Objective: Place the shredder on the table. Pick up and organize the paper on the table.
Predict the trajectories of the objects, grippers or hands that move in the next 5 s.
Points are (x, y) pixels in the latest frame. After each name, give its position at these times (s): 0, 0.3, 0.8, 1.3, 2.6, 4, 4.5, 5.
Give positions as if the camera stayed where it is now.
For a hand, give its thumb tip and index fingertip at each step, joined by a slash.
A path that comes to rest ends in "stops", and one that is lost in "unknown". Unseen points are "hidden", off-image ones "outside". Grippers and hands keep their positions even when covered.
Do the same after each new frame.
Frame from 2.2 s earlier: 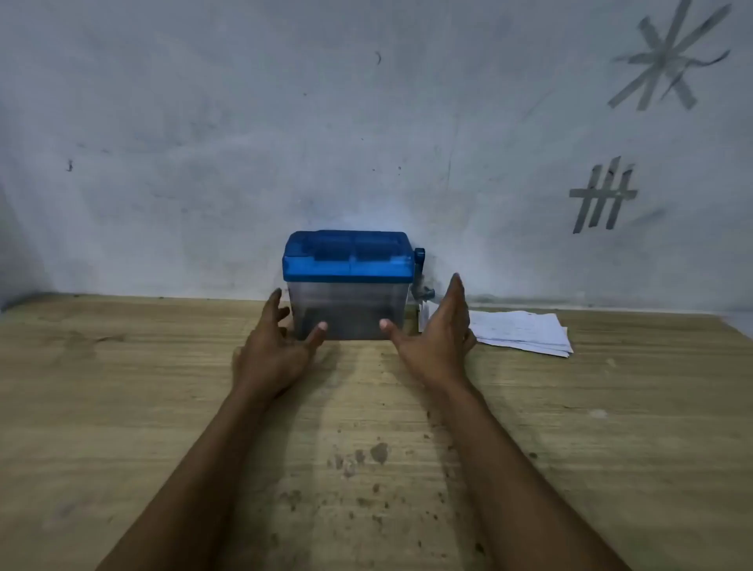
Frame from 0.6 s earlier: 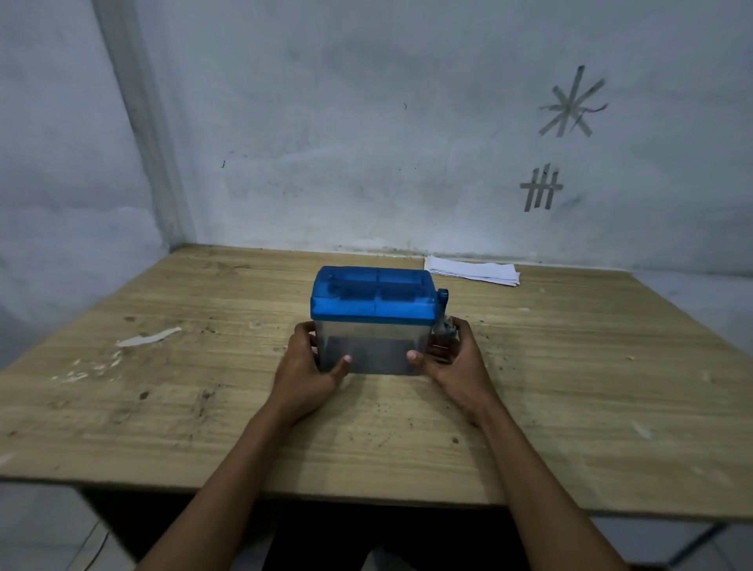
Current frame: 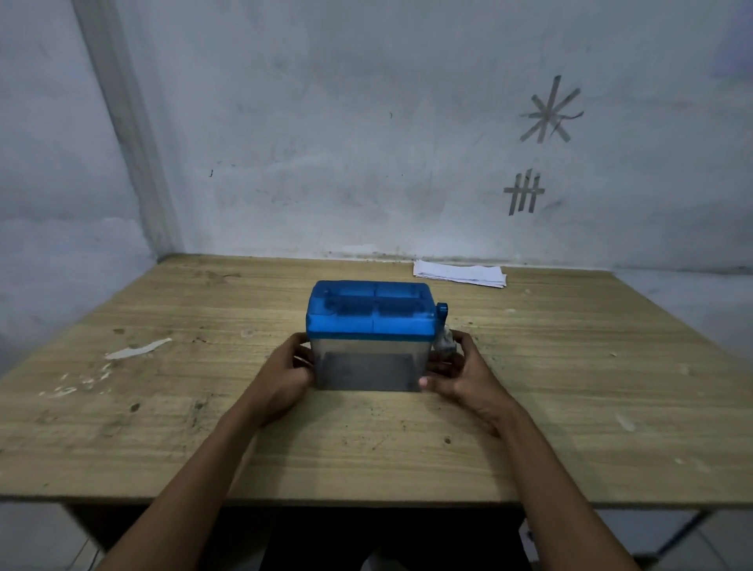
stack of white paper strips: (460, 274) (460, 274) (460, 274) (455, 267) (449, 240) (574, 375) (563, 380) (537, 386)
left hand: (317, 375)/(320, 344) (304, 313)/(314, 303) (379, 278)/(383, 275) (403, 269)/(401, 261) (413, 230)/(405, 218) (525, 374)/(518, 352) (514, 381)/(514, 350) (525, 397)/(515, 365)
right hand: (417, 386)/(436, 336) (449, 353)/(443, 329) (446, 296)/(439, 288) (445, 267)/(457, 261) (458, 244)/(465, 232) (618, 391)/(635, 369) (603, 391)/(622, 370) (575, 357)/(567, 330)

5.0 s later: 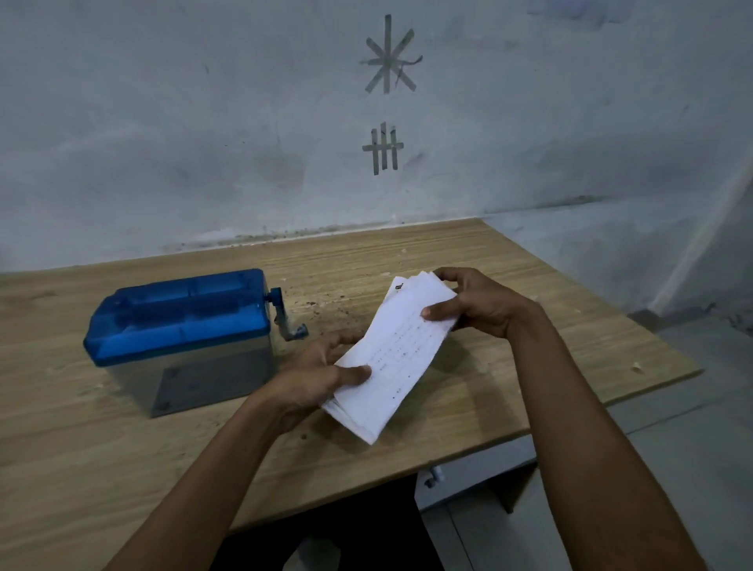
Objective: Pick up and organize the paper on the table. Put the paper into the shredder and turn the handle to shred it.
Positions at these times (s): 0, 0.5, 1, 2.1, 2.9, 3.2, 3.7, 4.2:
blue-lidded hand-crank shredder: (186, 341) (186, 341) (186, 341) (186, 341) (186, 341) (186, 341) (209, 342) (212, 341)
stack of white paper strips: (392, 356) (365, 366) (357, 370) (339, 384) stops
paper strip with handwriting: hidden hidden hidden (335, 269) (152, 230) (150, 202) (165, 229) (183, 259)
left hand: (376, 371)/(368, 338) (359, 377)/(332, 343) (354, 384)/(338, 354) (343, 310)/(329, 302) (164, 224)/(126, 233) (172, 240)/(150, 252) (179, 260)/(147, 197) (182, 273)/(151, 192)
right hand: (424, 318)/(419, 290) (363, 342)/(376, 306) (342, 330)/(358, 297) (336, 223)/(338, 223) (243, 258)/(258, 273) (229, 294)/(253, 300) (229, 296)/(248, 300) (234, 297)/(252, 298)

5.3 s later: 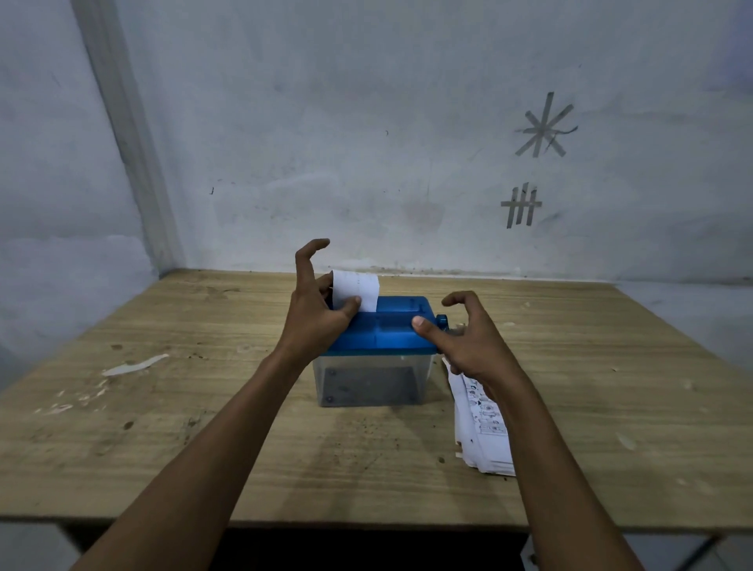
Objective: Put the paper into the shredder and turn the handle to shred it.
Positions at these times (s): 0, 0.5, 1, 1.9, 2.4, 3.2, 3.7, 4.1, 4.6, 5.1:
paper strip with handwriting: (355, 291) (355, 292) (358, 292) (361, 298) (377, 293) stops
left hand: (355, 302)/(329, 245) (356, 304)/(320, 252) (363, 306)/(324, 248) (396, 326)/(343, 269) (395, 327)/(348, 271) (399, 322)/(362, 300) (399, 320)/(354, 303) (398, 326)/(361, 302) (401, 322)/(367, 301) (398, 319)/(364, 310)
right hand: (415, 317)/(438, 313) (438, 351)/(433, 324) (440, 274)/(442, 305) (451, 361)/(451, 388) (456, 262)/(448, 307) (439, 325)/(434, 332) (458, 338)/(458, 374) (480, 285)/(469, 325) (440, 316)/(434, 327) (468, 343)/(466, 377)

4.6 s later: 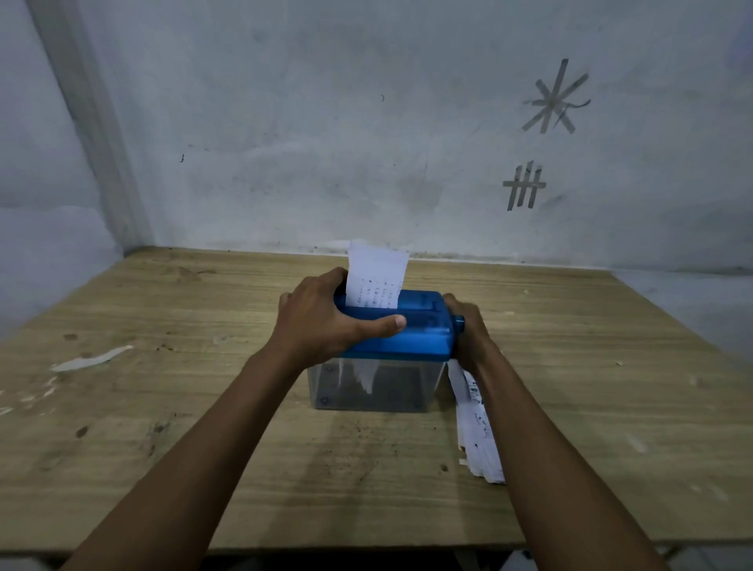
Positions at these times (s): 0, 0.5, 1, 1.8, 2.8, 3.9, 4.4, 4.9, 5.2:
paper strip with cartoon drawings: (480, 418) (480, 418) (480, 418) (480, 418) (480, 418) (480, 418) (523, 436) (534, 427) (533, 432)
left hand: (402, 317)/(361, 290) (399, 313)/(358, 300) (399, 315)/(369, 293) (407, 331)/(367, 295) (405, 331)/(380, 286) stops
right hand: (439, 305)/(432, 318) (477, 341)/(475, 380) (472, 233)/(462, 268) (450, 292)/(448, 296) (493, 245)/(476, 297) (476, 333)/(462, 365) (481, 395)/(514, 402) (508, 389)/(516, 395) (509, 390)/(523, 391)

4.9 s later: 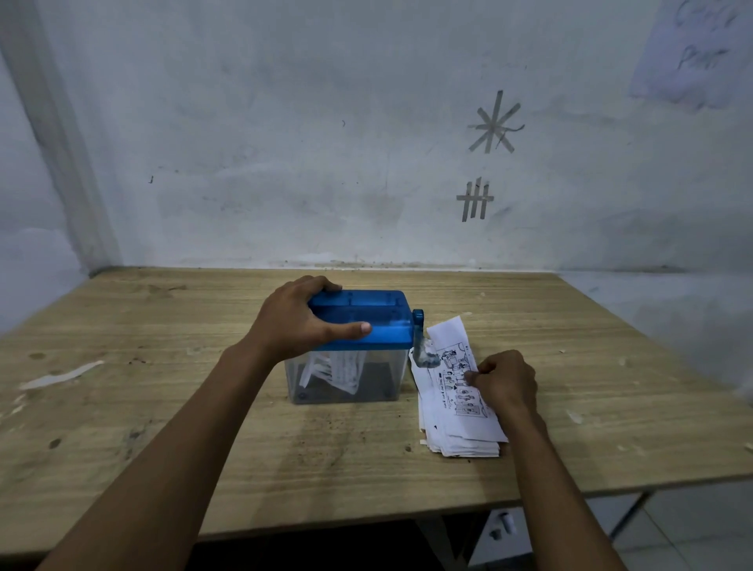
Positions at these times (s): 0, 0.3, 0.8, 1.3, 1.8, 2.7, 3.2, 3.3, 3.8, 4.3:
paper strip with cartoon drawings: (460, 381) (459, 386) (460, 375) (454, 280) (399, 277) (363, 258) (358, 273) (358, 275) stops
left hand: (368, 324)/(341, 291) (367, 325)/(342, 292) (367, 325)/(341, 292) (368, 325)/(342, 292) (369, 326)/(342, 289) (359, 303)/(346, 277) (347, 289)/(352, 277) (347, 289)/(352, 277) (351, 292)/(349, 276) (358, 297)/(349, 277)
right hand: (464, 378)/(471, 382) (465, 379)/(477, 379) (469, 359)/(479, 374) (468, 258)/(474, 268) (390, 266)/(403, 237) (372, 272)/(382, 244) (397, 298)/(407, 331) (401, 299)/(407, 343) (402, 292)/(410, 305) (404, 298)/(413, 315)

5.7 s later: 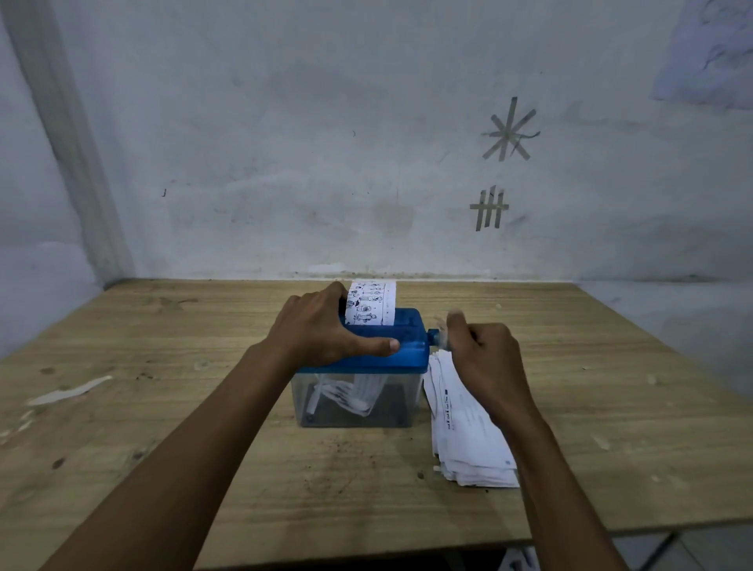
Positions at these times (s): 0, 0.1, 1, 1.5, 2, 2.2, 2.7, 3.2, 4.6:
left hand: (399, 344)/(351, 310) (398, 348)/(353, 310) (401, 337)/(360, 294) (401, 344)/(369, 298) (400, 345)/(366, 301) (401, 342)/(363, 306) (402, 351)/(368, 315) (401, 342)/(364, 315) (404, 344)/(364, 310)
right hand: (455, 307)/(452, 357) (464, 277)/(446, 328) (445, 358)/(434, 383) (449, 255)/(442, 290) (425, 340)/(417, 350) (446, 353)/(431, 375) (466, 256)/(453, 297) (433, 323)/(430, 330) (438, 347)/(426, 357)

